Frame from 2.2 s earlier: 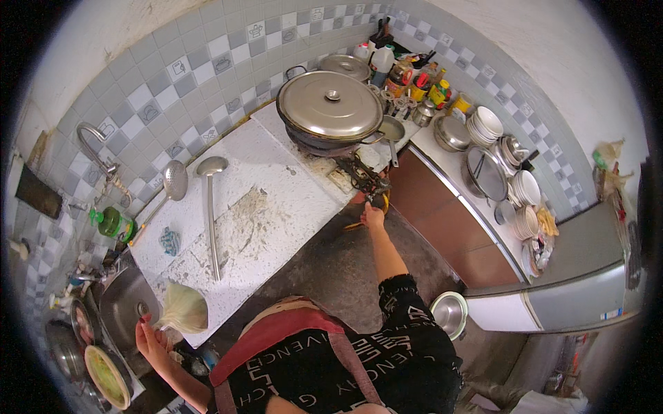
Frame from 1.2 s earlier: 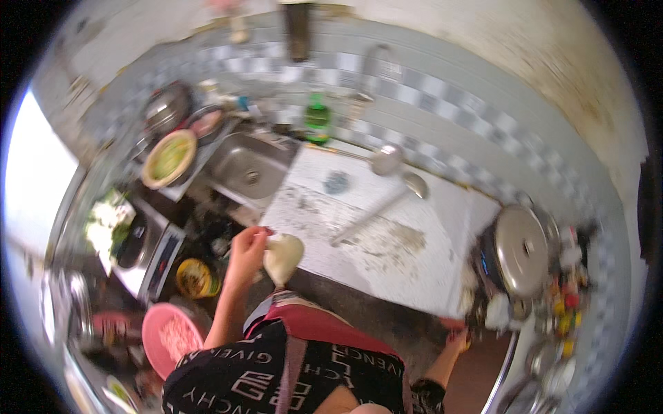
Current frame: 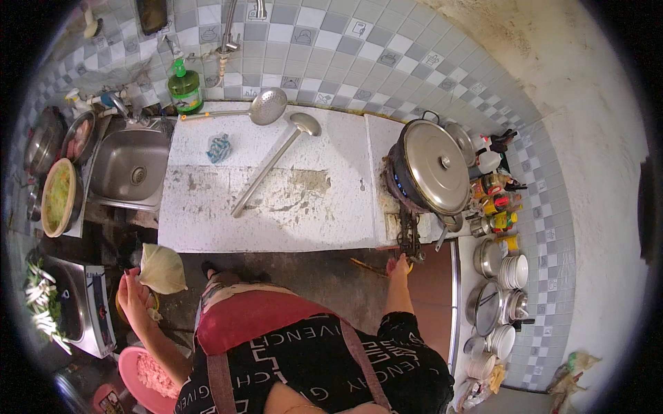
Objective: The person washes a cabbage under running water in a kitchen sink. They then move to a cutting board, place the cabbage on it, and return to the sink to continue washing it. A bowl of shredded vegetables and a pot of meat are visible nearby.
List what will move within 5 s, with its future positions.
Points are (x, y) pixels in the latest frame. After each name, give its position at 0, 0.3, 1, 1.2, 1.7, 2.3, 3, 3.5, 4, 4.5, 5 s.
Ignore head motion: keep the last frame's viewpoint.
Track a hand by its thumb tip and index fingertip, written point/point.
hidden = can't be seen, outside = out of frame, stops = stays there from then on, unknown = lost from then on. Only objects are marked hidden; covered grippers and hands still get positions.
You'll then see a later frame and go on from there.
white cloth straining bag: (162, 269) (160, 266) (169, 269) (167, 273) (174, 270) (170, 279) (168, 301) (158, 334) (170, 383) outside (209, 405)
left hand: (126, 274)/(135, 271) (126, 269)/(135, 266) (132, 269)/(140, 268) (132, 268)/(140, 267) (137, 266)/(146, 266) (143, 272)/(151, 272) (148, 291)/(159, 293) (150, 330)/(157, 328) (156, 376)/(161, 374) (171, 406)/(174, 403) (182, 394)/(183, 391)
right hand: (405, 252)/(398, 255) (401, 248)/(393, 255) (403, 249)/(396, 254) (402, 249)/(392, 257) (401, 249)/(394, 255) (404, 246)/(399, 250) (383, 236)/(386, 238) (279, 266)/(280, 256) (186, 356)/(166, 356) (179, 375)/(169, 374) (204, 376)/(194, 378)

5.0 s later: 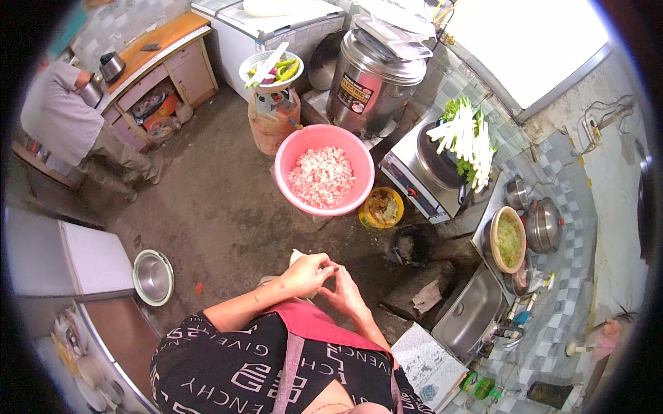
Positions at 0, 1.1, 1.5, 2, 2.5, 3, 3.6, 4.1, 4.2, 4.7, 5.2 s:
white cloth straining bag: (297, 259) (362, 233) (356, 271) (369, 271) (352, 273) (304, 235) (191, 141) (177, 89) (168, 78) (165, 39) (169, 20)
left hand: (337, 269)/(334, 267) (338, 286)/(350, 256) (343, 262)/(345, 261) (355, 282)/(362, 264) (349, 260)/(357, 253) (289, 208)/(287, 206) (175, 135)/(175, 134) (174, 100)/(182, 95) (168, 89)/(177, 85) (158, 54)/(169, 52) (160, 33)/(175, 27)
right hand: (321, 286)/(326, 270) (339, 261)/(335, 265) (353, 264)/(351, 263) (356, 262)/(357, 266) (363, 267)/(363, 260) (315, 235)/(315, 231) (201, 130)/(200, 131) (173, 71)/(169, 76) (167, 61)/(163, 66) (164, 20)/(163, 22) outside/(178, 1)

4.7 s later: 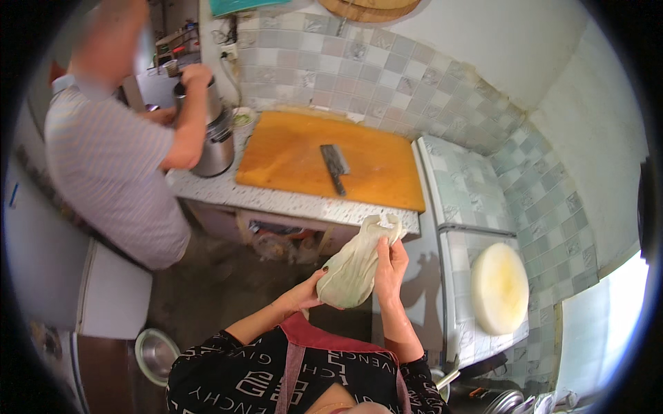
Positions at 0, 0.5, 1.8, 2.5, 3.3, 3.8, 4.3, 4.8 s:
white cloth straining bag: (354, 265) (380, 167) (359, 160) (355, 157) (383, 104) (387, 100) (391, 76) (354, 154)
squeezed ball of shredded vegetables: hidden hidden hidden (356, 149) hidden hidden (367, 139) (367, 139)
left hand: (325, 270)/(341, 269) (353, 172)/(377, 184) (347, 148)/(342, 158) (339, 139)/(336, 141) (361, 89)/(357, 92) (366, 78)/(361, 82) (371, 52)/(365, 59) (347, 155)/(351, 159)
right hand: (384, 239)/(378, 237) (418, 146)/(413, 145) (377, 151)/(377, 153) (369, 161)/(369, 163) (402, 95)/(404, 96) (407, 86)/(407, 87) (416, 64)/(415, 66) (369, 163)/(364, 166)

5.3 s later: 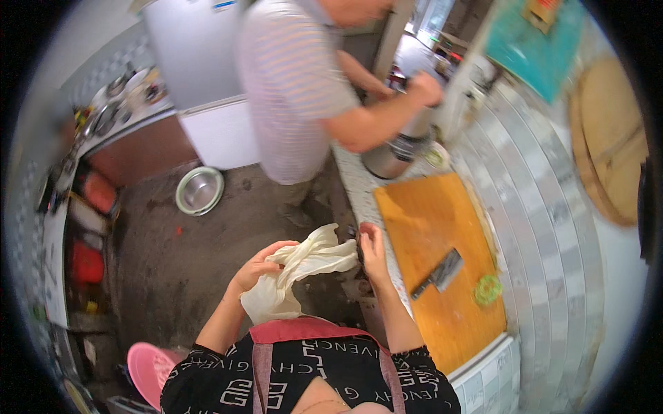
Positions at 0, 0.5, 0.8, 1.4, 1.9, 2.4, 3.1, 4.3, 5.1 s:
white cloth straining bag: (293, 271) (152, 274) (116, 262) (94, 302) (72, 308) (60, 305) (67, 351) hidden hidden
left hand: (283, 270)/(299, 244) (135, 280)/(130, 265) (113, 267)/(106, 270) (95, 315)/(94, 313) (70, 324)/(71, 317) (58, 314)/(64, 309) (65, 356)/(67, 352) unknown
right hand: (365, 233)/(362, 226) (151, 247)/(155, 254) (106, 257)/(112, 263) (83, 295)/(87, 297) (65, 294)/(71, 302) (53, 300)/(57, 305) (63, 348)/(67, 353) unknown

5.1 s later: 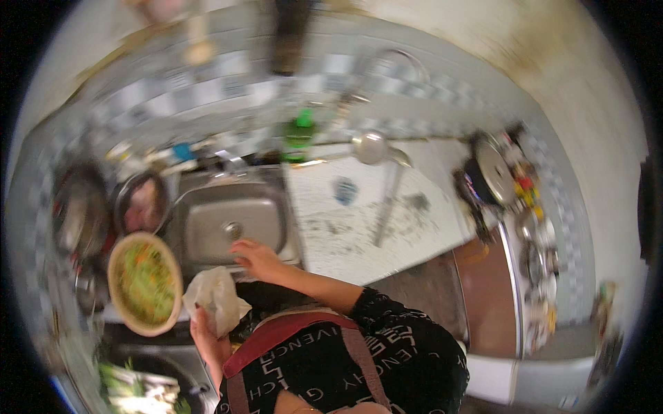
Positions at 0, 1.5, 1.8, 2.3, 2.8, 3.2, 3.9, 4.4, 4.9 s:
white cloth straining bag: (215, 298) (282, 277) (244, 332) (193, 385) (166, 378) (114, 345) (114, 303) (118, 296) (118, 304)
loose shredded cabbage and carrot: (146, 283) (146, 283) (146, 283) (146, 283) (146, 283) (132, 283) (129, 292) (156, 284) (140, 294)
left hand: (195, 311)/(198, 300) (262, 296)/(253, 283) (223, 358)/(220, 346) (189, 389)/(188, 376) (164, 387)/(164, 376) (113, 361)/(113, 349) (120, 290)/(123, 287) (145, 299)/(144, 297) (122, 306)/(131, 303)
right hand: (244, 259)/(238, 251) (477, 247)/(469, 247) (363, 242)/(365, 235) (148, 278)/(137, 244) (157, 283)/(137, 266) (146, 276)/(135, 264) (148, 287)/(131, 288) (148, 269)/(147, 275) (130, 286)/(135, 287)

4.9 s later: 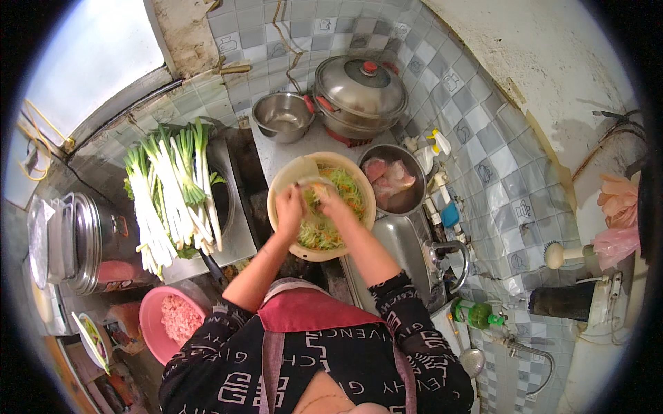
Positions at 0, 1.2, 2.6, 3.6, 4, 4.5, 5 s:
loose shredded cabbage and carrot: (314, 200) (333, 208) (305, 168) (327, 211) (352, 187) (340, 217) (306, 171)
left hand: (300, 184)/(306, 196) (284, 162)/(294, 165) (268, 141)/(277, 143) (279, 146)/(287, 149) (290, 148)/(300, 153) (321, 180)/(327, 178) (271, 149)/(283, 150)
right hand: (315, 180)/(312, 182) (339, 208)/(342, 192) (330, 194)/(333, 185) (330, 218)/(337, 198) (353, 197)/(356, 176) (325, 170)/(321, 172) (339, 169)/(336, 162)

